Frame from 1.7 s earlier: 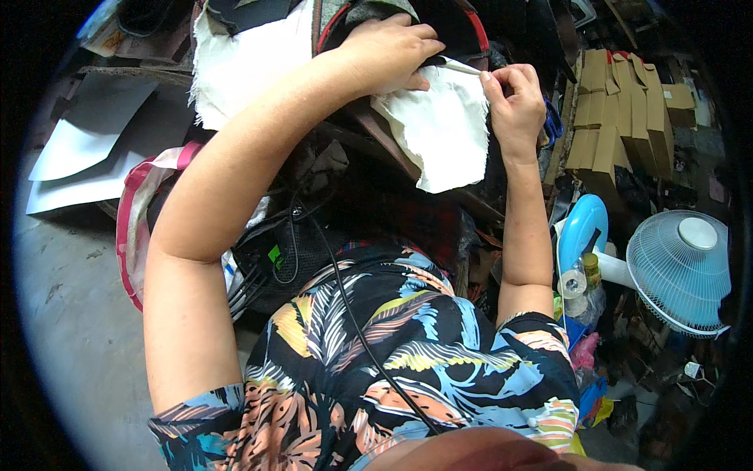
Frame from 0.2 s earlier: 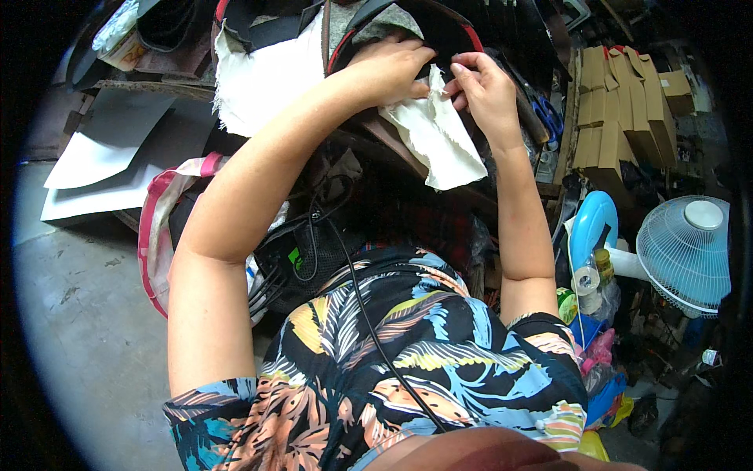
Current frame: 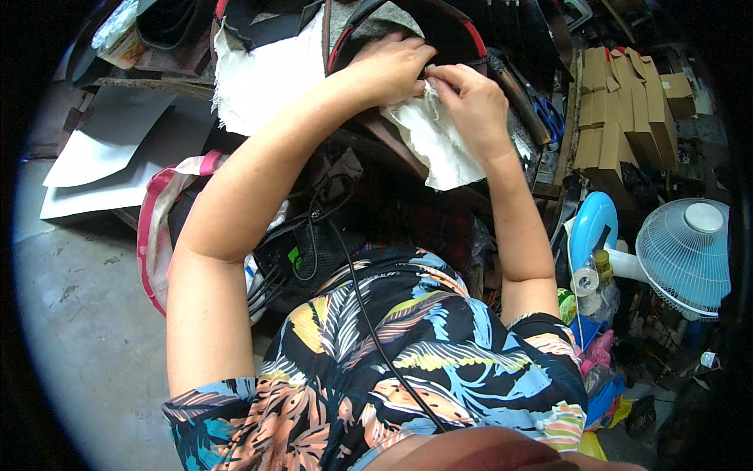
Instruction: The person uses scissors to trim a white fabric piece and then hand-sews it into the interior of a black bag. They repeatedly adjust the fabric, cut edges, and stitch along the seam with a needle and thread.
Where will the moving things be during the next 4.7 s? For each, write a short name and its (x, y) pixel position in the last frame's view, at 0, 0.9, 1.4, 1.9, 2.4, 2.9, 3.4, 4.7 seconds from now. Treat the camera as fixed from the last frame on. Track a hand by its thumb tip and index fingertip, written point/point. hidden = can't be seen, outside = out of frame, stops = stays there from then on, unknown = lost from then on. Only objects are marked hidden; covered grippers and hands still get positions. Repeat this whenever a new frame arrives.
white fabric piece: (435, 134) (426, 129) (422, 128) stops
black bag piece with red trim: (409, 47) (405, 47) (402, 46) (399, 47) (394, 43) (397, 48) stops
left hand: (419, 83)/(430, 50) (417, 64)/(411, 55) (418, 62)/(415, 60) (423, 69)/(415, 68) (411, 76)/(413, 56) (413, 67)/(398, 61) (403, 60)/(393, 58) (401, 68)/(391, 59)
right hand: (436, 79)/(434, 73) (424, 80)/(429, 73) (421, 74)/(427, 65) (440, 71)/(434, 68) (447, 74)/(445, 63) (431, 89)/(429, 75) (433, 94)/(420, 76) (428, 98)/(419, 89)

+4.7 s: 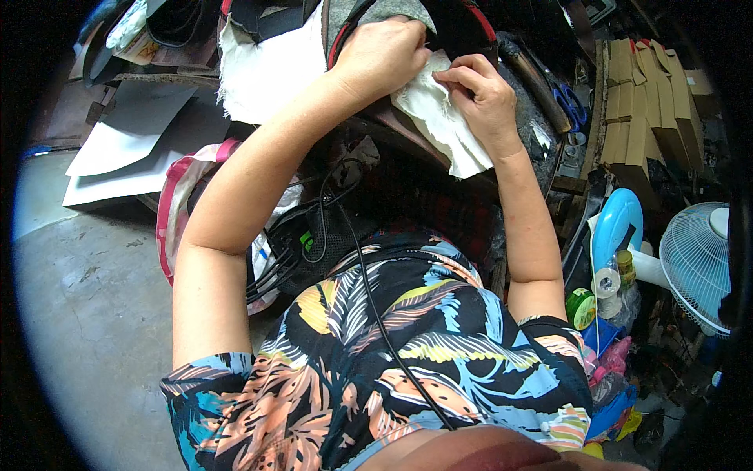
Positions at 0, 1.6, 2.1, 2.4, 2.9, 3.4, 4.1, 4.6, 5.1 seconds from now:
white fabric piece: (440, 115) (466, 119) (466, 116) (464, 120) (461, 121) (465, 120) (473, 129) (470, 111) (486, 99)
black bag piece with red trim: (414, 35) (426, 42) (439, 37) (437, 42) (432, 41) (433, 42) (436, 46) (439, 52) (456, 35)
left hand: (420, 55)/(410, 46) (426, 79)/(450, 57) (452, 53)/(465, 36) (459, 60)/(468, 46) (461, 60)/(464, 49) (460, 72)/(460, 45) (461, 104)/(469, 68) (472, 217)/(485, 202) (416, 62)/(428, 40)
right hand: (448, 84)/(440, 76) (480, 60)/(478, 54) (484, 66)/(481, 66) (479, 73)/(480, 63) (477, 60)/(477, 57) (495, 53)/(495, 53) (495, 56)/(504, 48) (503, 52)/(522, 38) (533, 34)/outside

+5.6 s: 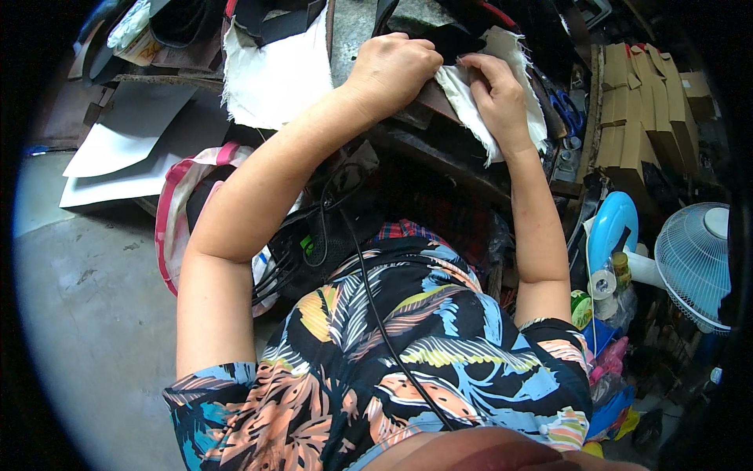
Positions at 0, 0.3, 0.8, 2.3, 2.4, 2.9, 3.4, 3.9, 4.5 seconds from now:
white fabric piece: (485, 101) (485, 98) (491, 87) (480, 99) (481, 100) (480, 104) (473, 102) (482, 104) (480, 106)
black bag piece with red trim: (452, 45) (444, 47) (446, 46) (428, 60) (433, 59) (428, 64) (419, 75) (427, 70) (429, 73)
left hand: (431, 69)/(429, 62) (413, 70)/(413, 65) (426, 54)/(418, 38) (413, 70)/(415, 51) (430, 78)/(430, 55) (406, 89)/(411, 79) (397, 90)/(385, 80) (404, 94)/(398, 80) (418, 93)/(407, 75)
right hand: (473, 76)/(462, 60) (469, 78)/(460, 67) (454, 75)/(453, 61) (453, 77)/(447, 79) (450, 80)/(445, 81) (444, 99)/(444, 100) (458, 91)/(455, 99) (433, 122)/(438, 115) (464, 90)/(458, 92)

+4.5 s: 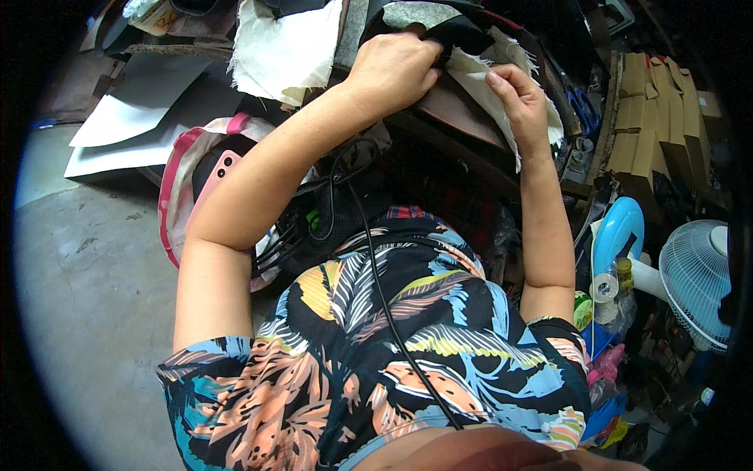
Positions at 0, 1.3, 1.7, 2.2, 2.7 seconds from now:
black bag piece with red trim: (452, 57) (445, 55) (444, 50) (437, 54) (456, 52)
left hand: (439, 75)/(429, 56) (411, 73)/(406, 67) (416, 83)/(408, 72) (400, 68)/(388, 65) (431, 70)/(424, 58)
right hand: (486, 77)/(480, 78) (463, 98)/(430, 82) (461, 96)/(427, 82) (460, 99)/(425, 85) (470, 98)/(451, 75)

